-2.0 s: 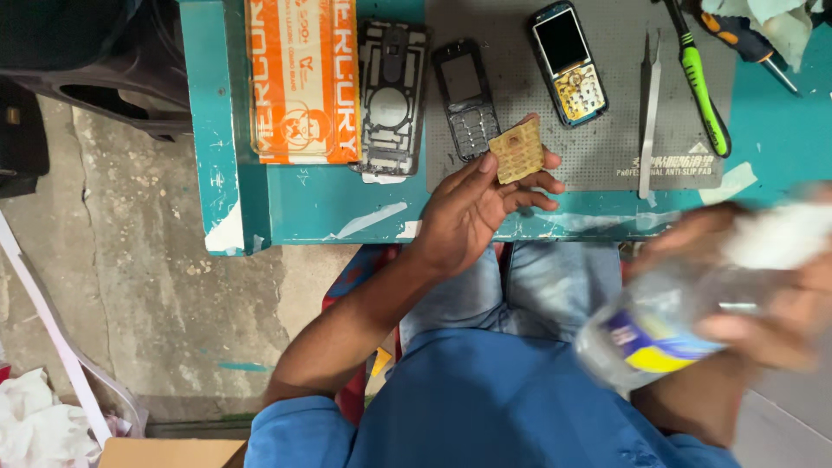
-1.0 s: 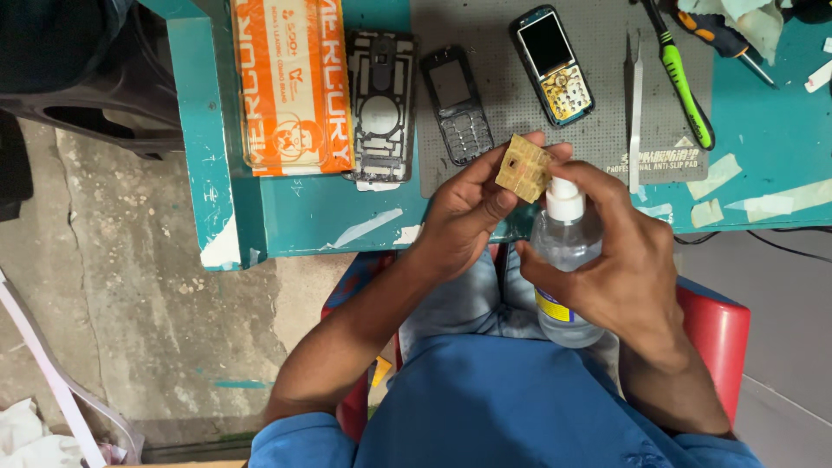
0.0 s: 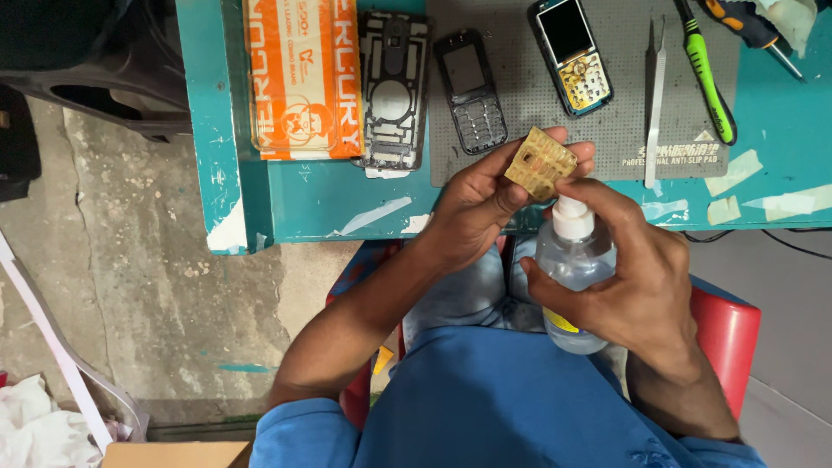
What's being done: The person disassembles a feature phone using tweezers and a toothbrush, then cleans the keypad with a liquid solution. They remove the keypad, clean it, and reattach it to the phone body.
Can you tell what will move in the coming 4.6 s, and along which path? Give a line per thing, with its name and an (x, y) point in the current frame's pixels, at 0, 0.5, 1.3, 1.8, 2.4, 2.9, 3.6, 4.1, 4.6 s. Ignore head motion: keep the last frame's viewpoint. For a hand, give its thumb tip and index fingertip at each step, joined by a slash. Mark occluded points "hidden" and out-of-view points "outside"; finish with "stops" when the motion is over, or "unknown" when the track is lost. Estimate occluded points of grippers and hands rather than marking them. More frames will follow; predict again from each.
yellowed rubber phone keypad: (541, 164) (541, 163) (527, 150) (518, 146) (521, 139) (529, 145) (529, 145) (525, 141) (517, 136)
clear spray bottle: (575, 276) (601, 284) outside outside stops
green and black toothbrush: (702, 68) (702, 68) (702, 68) (695, 44) (633, 152) (641, 146) (627, 148) (618, 174) (618, 166)
left hand: (522, 194)/(554, 135) (518, 191)/(557, 137) (505, 165)/(539, 120) (490, 148)/(539, 128) (485, 135)/(536, 146) (489, 140)/(543, 137) (492, 143)/(545, 129) (490, 150)/(541, 132) (485, 149)/(533, 137)
right hand: (525, 265)/(570, 183) (544, 278)/(603, 190) outside (697, 70)/(707, 56) (614, 170)/(597, 137) (630, 152)/(604, 132) (620, 151)/(590, 127) (602, 174)/(580, 142) (603, 171)/(590, 147)

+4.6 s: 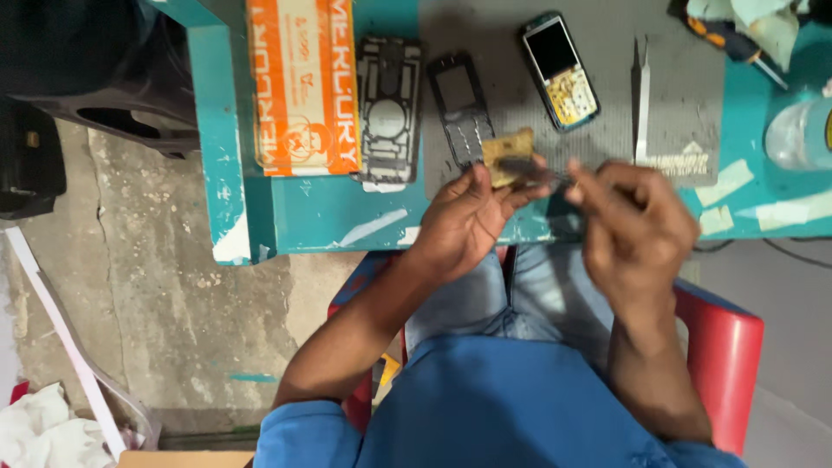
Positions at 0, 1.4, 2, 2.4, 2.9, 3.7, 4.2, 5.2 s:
yellowed rubber phone keypad: (508, 157) (510, 158) (516, 164) (519, 163) (515, 159) (521, 157) (518, 171) (513, 175)
green and black toothbrush: (601, 186) (597, 167) (593, 178) (600, 177) (598, 196) (603, 206) (592, 221) (742, 88)
left hand: (477, 170)/(524, 158) (488, 168)/(526, 151) (494, 176)/(525, 159) (498, 177)/(529, 159) (494, 172)/(524, 155) (490, 163)/(532, 152) (483, 161)/(536, 157) (484, 169)/(518, 134)
right hand: (589, 190)/(573, 168) (579, 172)/(583, 152) (571, 181)/(571, 159) (577, 189)/(572, 165) (585, 201)/(574, 171) (600, 200)/(582, 167) (575, 226)/(563, 199) (731, 136)/(774, 102)

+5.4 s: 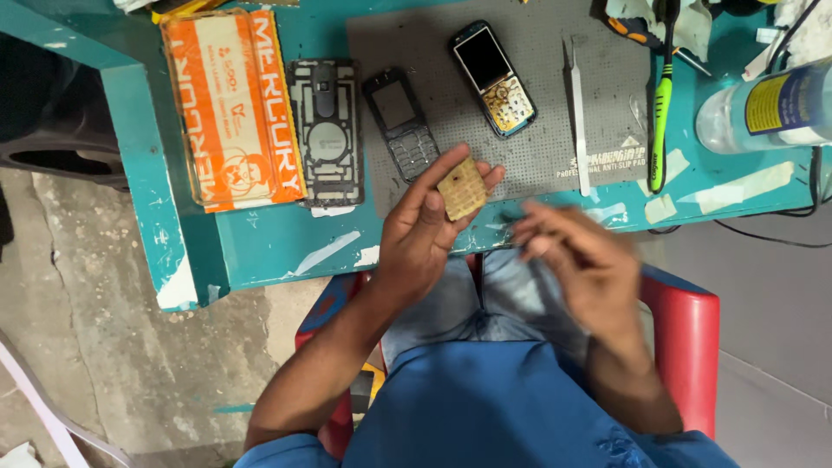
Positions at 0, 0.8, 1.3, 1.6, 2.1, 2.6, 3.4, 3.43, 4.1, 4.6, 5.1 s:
yellowed rubber phone keypad: (462, 190) (518, 241) (549, 108) (454, 138) (430, 153) (440, 163) (486, 223) (486, 222) (497, 217) (472, 213) (474, 205)
black phone front cover: (400, 124) (400, 124) (400, 124) (400, 124) (400, 124) (400, 124) (454, 189) (454, 188) (453, 196) (445, 200) (455, 183)
left hand: (433, 197)/(463, 152) (480, 242)/(511, 215) (440, 207)/(457, 158) (346, 169)/(349, 140) (376, 168)/(378, 143) (369, 167)/(367, 144) (447, 234)/(463, 160) (446, 233)/(462, 160) (453, 239)/(459, 154) (449, 243)/(456, 167) (456, 212)/(461, 154)
right hand: (535, 235)/(532, 214) (566, 233)/(515, 211) (549, 139)/(567, 121) (459, 175)/(477, 159) (445, 143)/(457, 144) (420, 189)/(462, 118) (471, 257)/(545, 157) (473, 259)/(545, 162) (489, 248)/(516, 225) (457, 244)/(473, 225) (489, 219)/(498, 201)

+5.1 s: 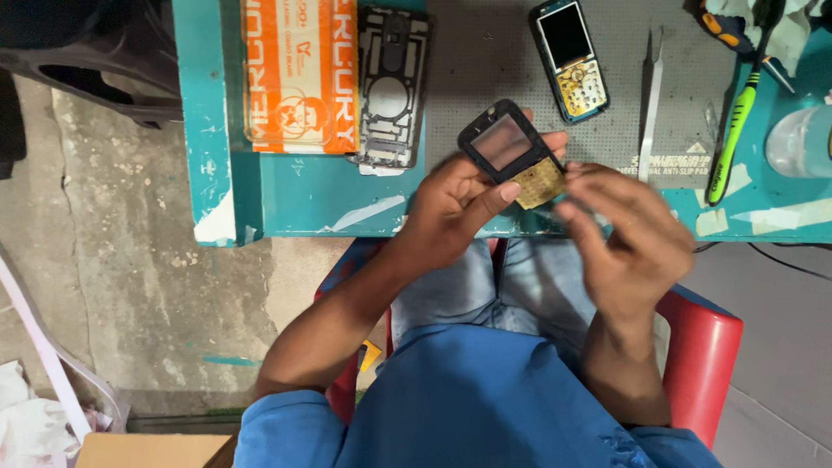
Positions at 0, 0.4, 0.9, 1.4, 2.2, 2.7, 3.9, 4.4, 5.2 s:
yellowed rubber phone keypad: (537, 183) (543, 196) (551, 195) (546, 197) (533, 173) (532, 161) (556, 153) (550, 158) (548, 173)
black phone front cover: (517, 159) (537, 171) (560, 168) (550, 173) (535, 136) (530, 125) (563, 114) (563, 121) (555, 146)
left hand: (516, 188)/(530, 128) (529, 197)/(543, 129) (539, 194)/(547, 162) (534, 192)/(531, 170) (517, 162)/(529, 139) (515, 150)/(528, 124) (523, 170)/(538, 148) (523, 163)/(527, 136) (521, 171)/(523, 156)
right hand: (550, 199)/(566, 181) (565, 179)/(569, 162) (579, 180)/(584, 176) (562, 184)/(569, 187) (559, 185)/(564, 153) (555, 183)/(557, 151) (563, 170)/(576, 148) (576, 174)/(575, 153) (586, 189)/(590, 165)

